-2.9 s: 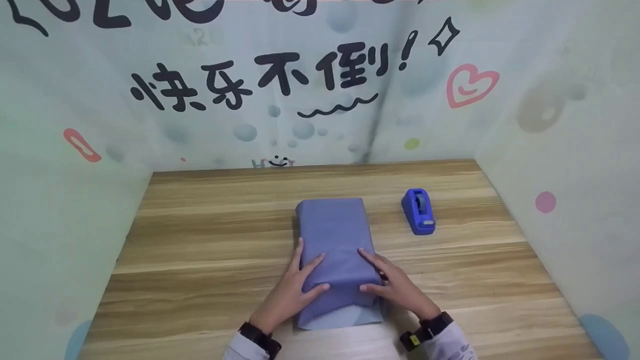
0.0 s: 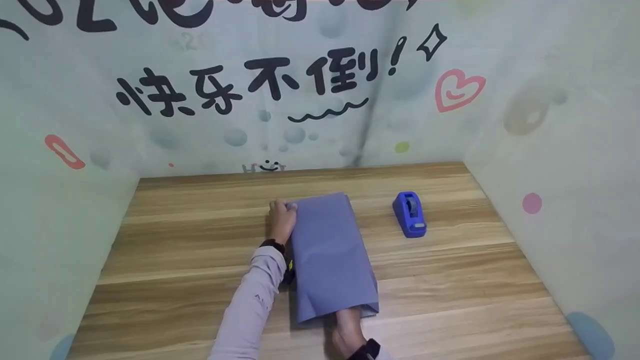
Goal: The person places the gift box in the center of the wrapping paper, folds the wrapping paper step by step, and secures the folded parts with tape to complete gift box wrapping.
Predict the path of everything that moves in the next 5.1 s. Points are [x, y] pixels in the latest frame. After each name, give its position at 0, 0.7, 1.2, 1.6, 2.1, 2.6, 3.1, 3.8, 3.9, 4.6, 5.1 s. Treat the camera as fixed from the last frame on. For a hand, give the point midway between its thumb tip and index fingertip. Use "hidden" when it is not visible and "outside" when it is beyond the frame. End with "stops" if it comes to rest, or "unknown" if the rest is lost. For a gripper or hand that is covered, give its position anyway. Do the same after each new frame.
left hand: [290, 199] [304, 221] [309, 250] [306, 246] unknown

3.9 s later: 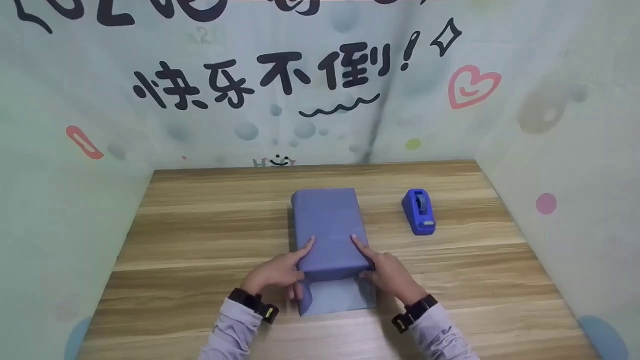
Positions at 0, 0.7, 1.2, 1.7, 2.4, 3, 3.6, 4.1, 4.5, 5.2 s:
left hand: [308, 250] [307, 248] [327, 249] [353, 251] [357, 252] [357, 253] [357, 252] [356, 252] [353, 243] [300, 252]
right hand: [356, 249] [357, 249] [356, 250] [361, 249] [372, 287] [371, 299] [376, 284] [370, 279] [344, 251] [334, 253]

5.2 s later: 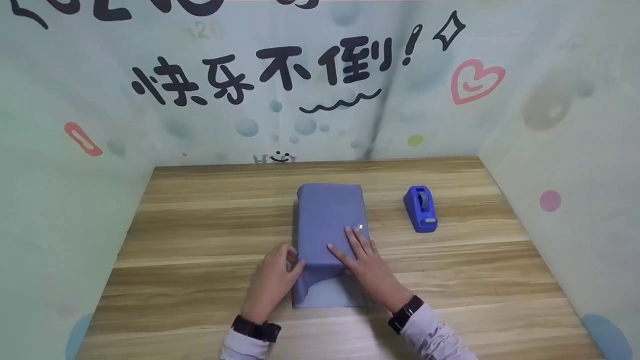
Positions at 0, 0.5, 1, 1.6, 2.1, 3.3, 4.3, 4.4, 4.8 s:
left hand: [300, 249] [296, 263] [294, 276] [294, 298] [306, 273] [312, 282] [323, 250] stops
right hand: [335, 250] [335, 251] [335, 251] [337, 250] [336, 250] [326, 251] [335, 252] [348, 248] [366, 253]

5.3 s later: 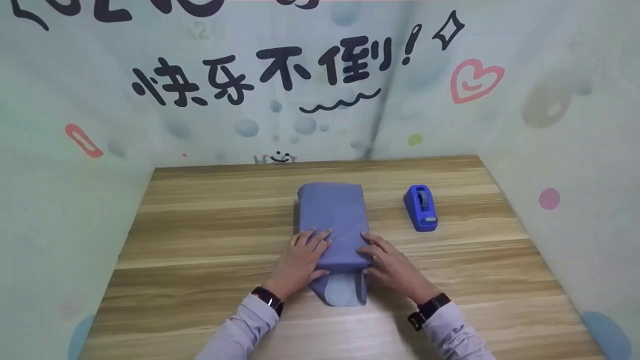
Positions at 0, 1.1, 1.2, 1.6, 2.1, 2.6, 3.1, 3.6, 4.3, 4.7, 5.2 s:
left hand: [328, 250] [342, 250] [343, 249] [346, 249] [345, 249] [345, 250] [344, 249] [340, 251] [326, 247] [311, 247] [306, 279]
right hand: [360, 254] [347, 247] [347, 247] [352, 246] [376, 256] [372, 276] [354, 301] [350, 255] [339, 267] stops

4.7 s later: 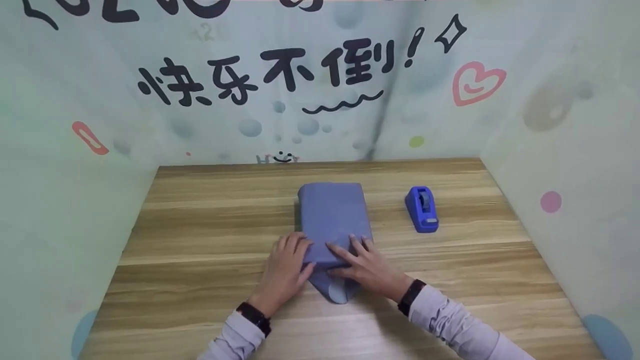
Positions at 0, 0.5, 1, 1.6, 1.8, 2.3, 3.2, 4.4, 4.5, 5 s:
left hand: [312, 247] [307, 278] [319, 287] [330, 288] [327, 284] [327, 275] [320, 254] [331, 258] stops
right hand: [339, 266] [340, 265] [340, 265] [341, 264] [342, 264] [342, 265] [346, 260] [359, 260] [362, 261] [362, 266]

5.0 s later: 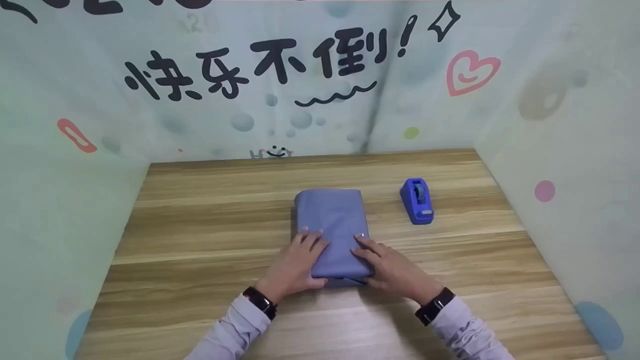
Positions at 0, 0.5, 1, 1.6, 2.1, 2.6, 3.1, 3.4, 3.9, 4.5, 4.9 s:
right hand: [357, 259] [365, 253] [358, 258] [374, 284] [369, 284] [355, 281] [344, 275] [343, 264] [382, 219] [424, 201] [423, 201]

